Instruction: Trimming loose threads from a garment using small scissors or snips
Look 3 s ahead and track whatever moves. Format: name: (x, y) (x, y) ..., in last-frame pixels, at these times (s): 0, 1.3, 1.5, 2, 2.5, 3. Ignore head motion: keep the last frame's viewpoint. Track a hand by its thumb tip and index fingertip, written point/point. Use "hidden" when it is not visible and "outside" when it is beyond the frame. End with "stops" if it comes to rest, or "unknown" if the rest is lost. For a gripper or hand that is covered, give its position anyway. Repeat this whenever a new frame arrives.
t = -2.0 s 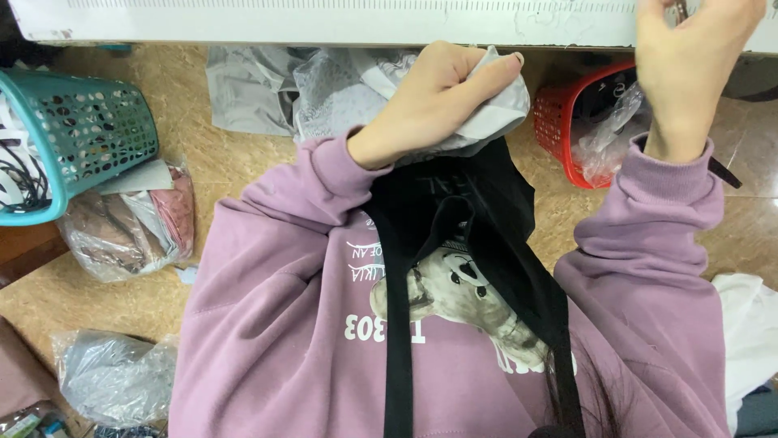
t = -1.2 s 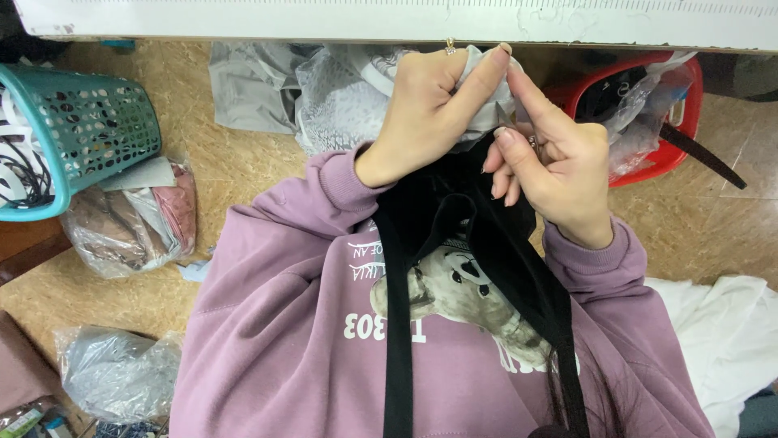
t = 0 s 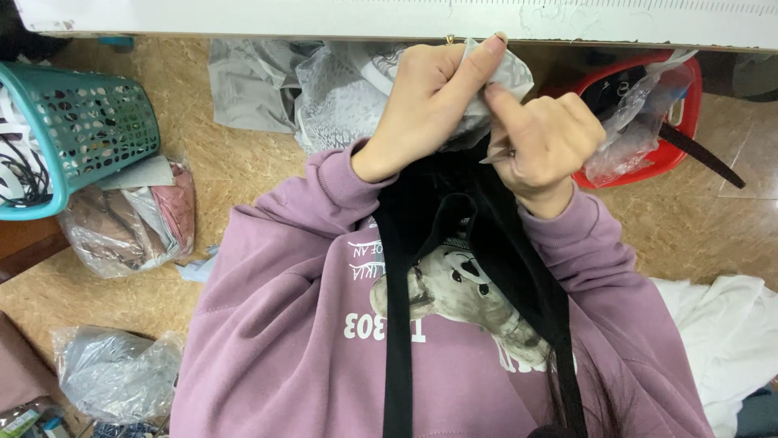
grey lace garment: (496, 88) (511, 119) (503, 128) (487, 127) (486, 123) (482, 119)
small metal thread snips: (501, 156) (590, 105) (573, 112) (566, 103) (566, 107) (571, 98)
left hand: (496, 43)/(447, 92) (503, 99)/(474, 99) (507, 104)/(491, 101) (502, 82)/(468, 95) (493, 69)/(460, 89) (495, 65)/(460, 84)
right hand: (500, 105)/(492, 88) (528, 85)/(537, 92) (522, 82)/(524, 86) (517, 78)/(521, 89) (516, 81)/(519, 84) (546, 81)/(533, 90)

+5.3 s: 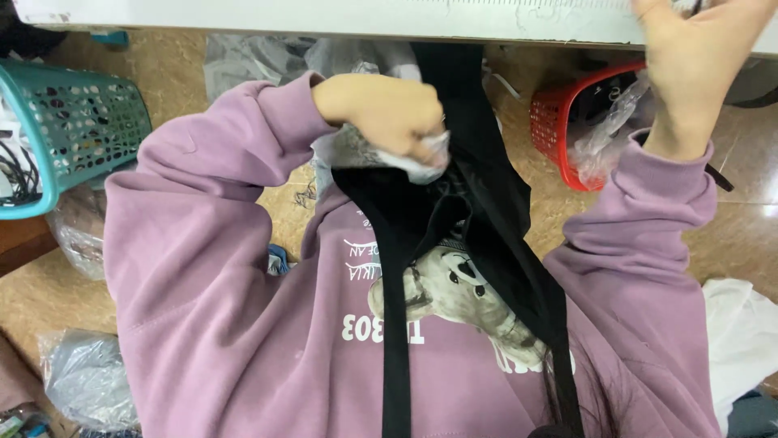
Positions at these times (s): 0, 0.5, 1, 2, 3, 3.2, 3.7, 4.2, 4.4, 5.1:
grey lace garment: (395, 156) (459, 85) (456, 90) (462, 80) (447, 106) (464, 99) (470, 92) (475, 100) (479, 98) (467, 107)
small metal thread snips: hidden (535, 83) (503, 103) (527, 89) (536, 76) (540, 91) (564, 79) (550, 71) (550, 68) (551, 79)
left hand: (441, 159)/(407, 147) (460, 19)/(438, 88) (463, 27)/(442, 99) (466, 23)/(415, 82) (435, 62)/(431, 66) (454, 72)/(436, 76) (462, 63)/(434, 82) (470, 60)/(436, 87) (469, 68)/(446, 92) (478, 63)/(445, 79)

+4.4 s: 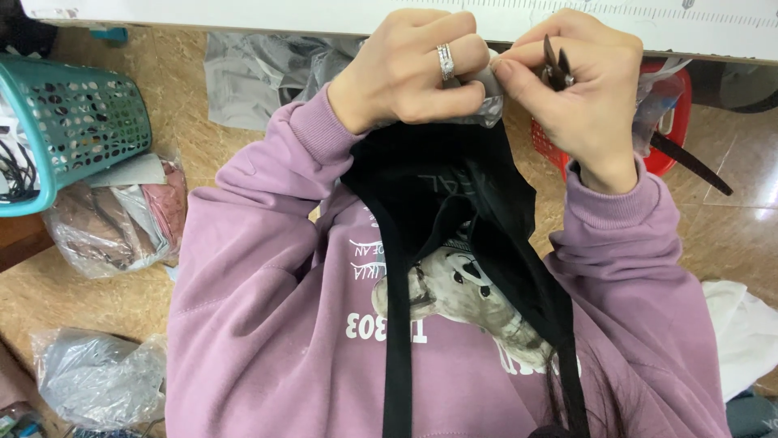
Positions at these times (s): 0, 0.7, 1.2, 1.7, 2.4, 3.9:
grey lace garment: (486, 97) (475, 106) (474, 99) (465, 95) (432, 112) (425, 85)
small metal thread snips: (557, 68) (558, 79) (559, 87) (537, 88) (523, 103) (469, 94)
left hand: (479, 67)/(454, 90) (487, 61)/(453, 78) (479, 54)/(455, 60) (473, 47)/(450, 48) (462, 46)/(440, 63) (435, 36)/(409, 89)
right hand: (495, 57)/(502, 65) (500, 60)/(502, 62) (495, 76)/(507, 40) (509, 64)/(511, 70) (475, 112)/(480, 115) (459, 96)/(449, 48)

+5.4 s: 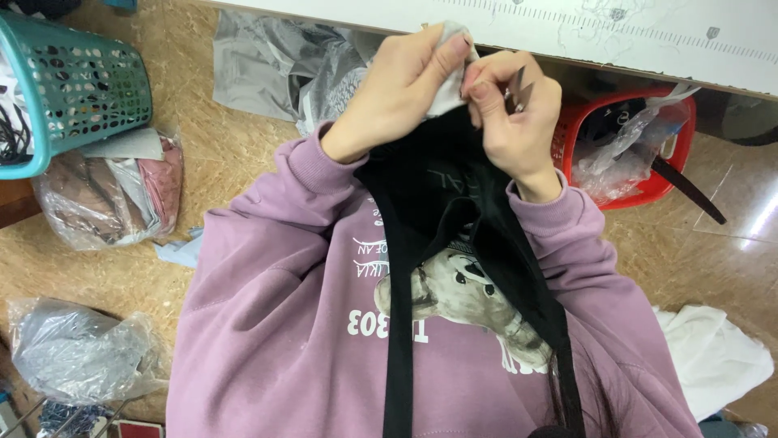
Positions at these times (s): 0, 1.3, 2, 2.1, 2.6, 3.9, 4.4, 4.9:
grey lace garment: (447, 85) (436, 87) (435, 86) (436, 86) (430, 80) (429, 79) (395, 89) (412, 77)
small metal thread snips: (517, 95) (500, 101) (506, 97) (508, 93) (515, 79) (495, 89) (467, 92) (523, 96)
left hand: (467, 43)/(454, 78) (430, 74)/(399, 93) (425, 49)/(391, 74) (424, 45)/(390, 72) (419, 42)/(383, 60) (418, 39)/(392, 62) (397, 36)/(390, 59) (434, 36)/(395, 64)
right hand: (476, 78)/(479, 90) (456, 73)/(455, 72) (462, 70)/(460, 72) (462, 73)/(459, 70) (489, 67)/(488, 78) (470, 72)/(469, 82) (434, 94)/(437, 100) (476, 78)/(476, 84)

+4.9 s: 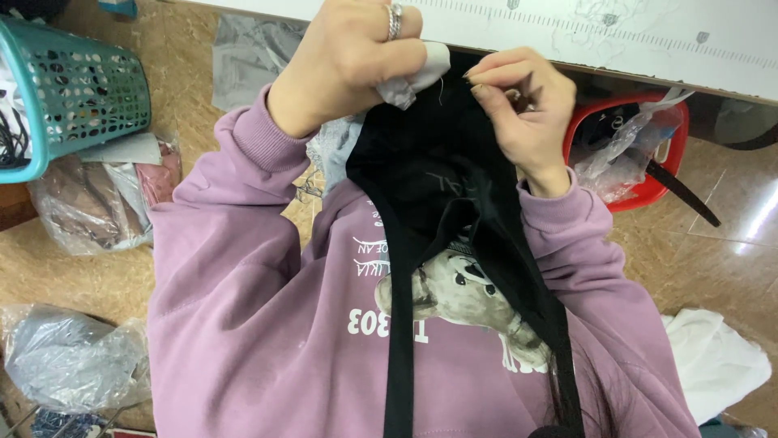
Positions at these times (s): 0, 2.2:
grey lace garment: (411, 78) (333, 81)
left hand: (433, 39)/(395, 66) (334, 62)/(329, 55)

